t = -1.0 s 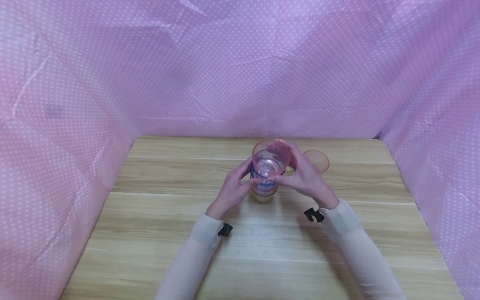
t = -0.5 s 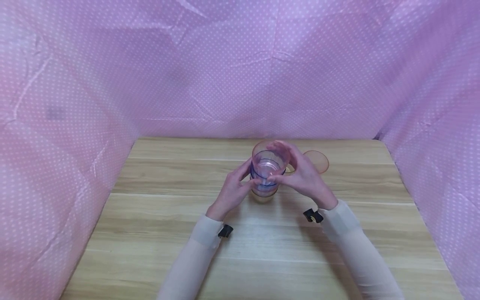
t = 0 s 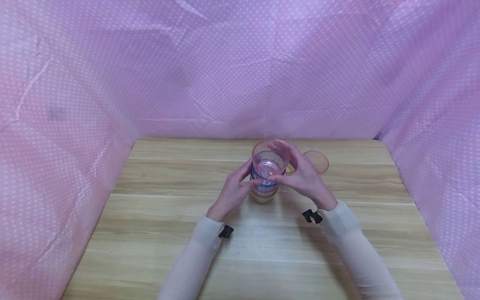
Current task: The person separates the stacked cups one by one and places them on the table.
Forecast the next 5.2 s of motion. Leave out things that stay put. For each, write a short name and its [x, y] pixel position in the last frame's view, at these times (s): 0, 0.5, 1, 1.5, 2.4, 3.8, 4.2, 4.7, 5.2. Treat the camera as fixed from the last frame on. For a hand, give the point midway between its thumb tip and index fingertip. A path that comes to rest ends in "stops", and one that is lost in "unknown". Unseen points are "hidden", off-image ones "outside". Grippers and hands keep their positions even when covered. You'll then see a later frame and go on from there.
pink translucent plastic cup: [269, 163] [270, 161] [272, 158] [276, 155] [289, 150] [320, 150] [328, 150] [335, 149] [342, 148]
right hand: [271, 162] [273, 159] [274, 157] [277, 154] [291, 149] [323, 149] [330, 149] [338, 148] [345, 146]

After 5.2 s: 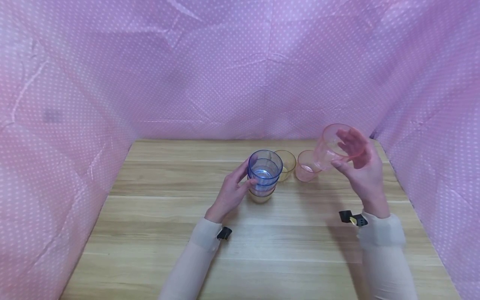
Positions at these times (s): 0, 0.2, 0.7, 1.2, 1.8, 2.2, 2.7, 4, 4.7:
pink translucent plastic cup: [337, 148] [340, 148] [346, 148] [350, 150] [350, 155] [345, 160] [342, 163] [338, 168] [337, 168]
right hand: [340, 145] [343, 145] [351, 146] [357, 148] [355, 152] [351, 156] [345, 160] [341, 166] [345, 163]

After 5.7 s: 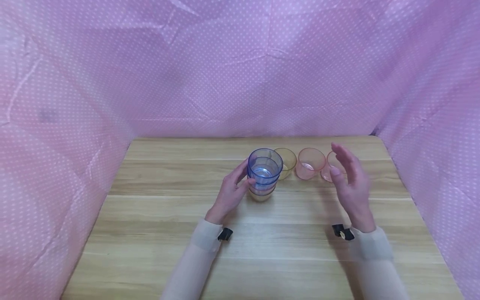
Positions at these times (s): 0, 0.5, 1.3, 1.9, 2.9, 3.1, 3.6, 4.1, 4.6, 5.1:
right hand: [335, 157] [299, 164] [273, 167] [267, 166] stops

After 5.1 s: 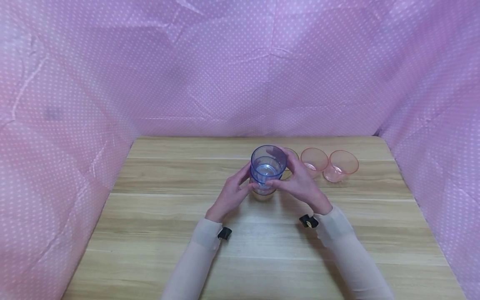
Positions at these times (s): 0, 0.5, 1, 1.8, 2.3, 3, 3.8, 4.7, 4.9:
blue translucent plastic cup: [268, 165] [269, 163] [274, 162] [285, 161] [294, 162] [313, 161] [336, 157] [365, 155] [371, 154]
right hand: [268, 166] [270, 164] [274, 162] [286, 161] [294, 163] [314, 161] [339, 157] [368, 156] [372, 156]

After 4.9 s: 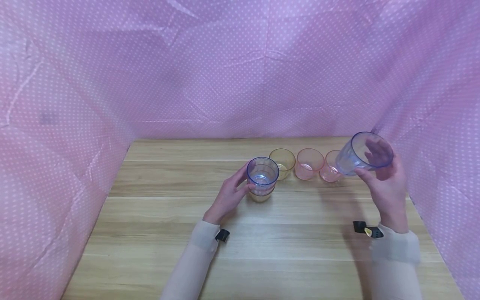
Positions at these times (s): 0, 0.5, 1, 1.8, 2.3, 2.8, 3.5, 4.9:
blue translucent plastic cup: [365, 153] [373, 152] [378, 150] [386, 146] [385, 147] [382, 150] [375, 159] [367, 168]
right hand: [366, 155] [376, 153] [381, 151] [391, 147] [391, 148] [388, 152] [380, 158] [371, 167]

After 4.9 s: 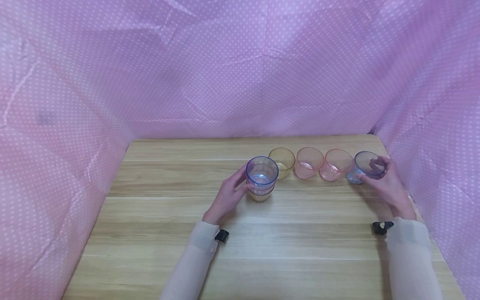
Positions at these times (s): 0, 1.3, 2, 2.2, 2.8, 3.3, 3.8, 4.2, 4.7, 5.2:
right hand: [371, 166] [360, 161] [290, 175] [277, 175] [273, 172] [267, 173] [262, 176] stops

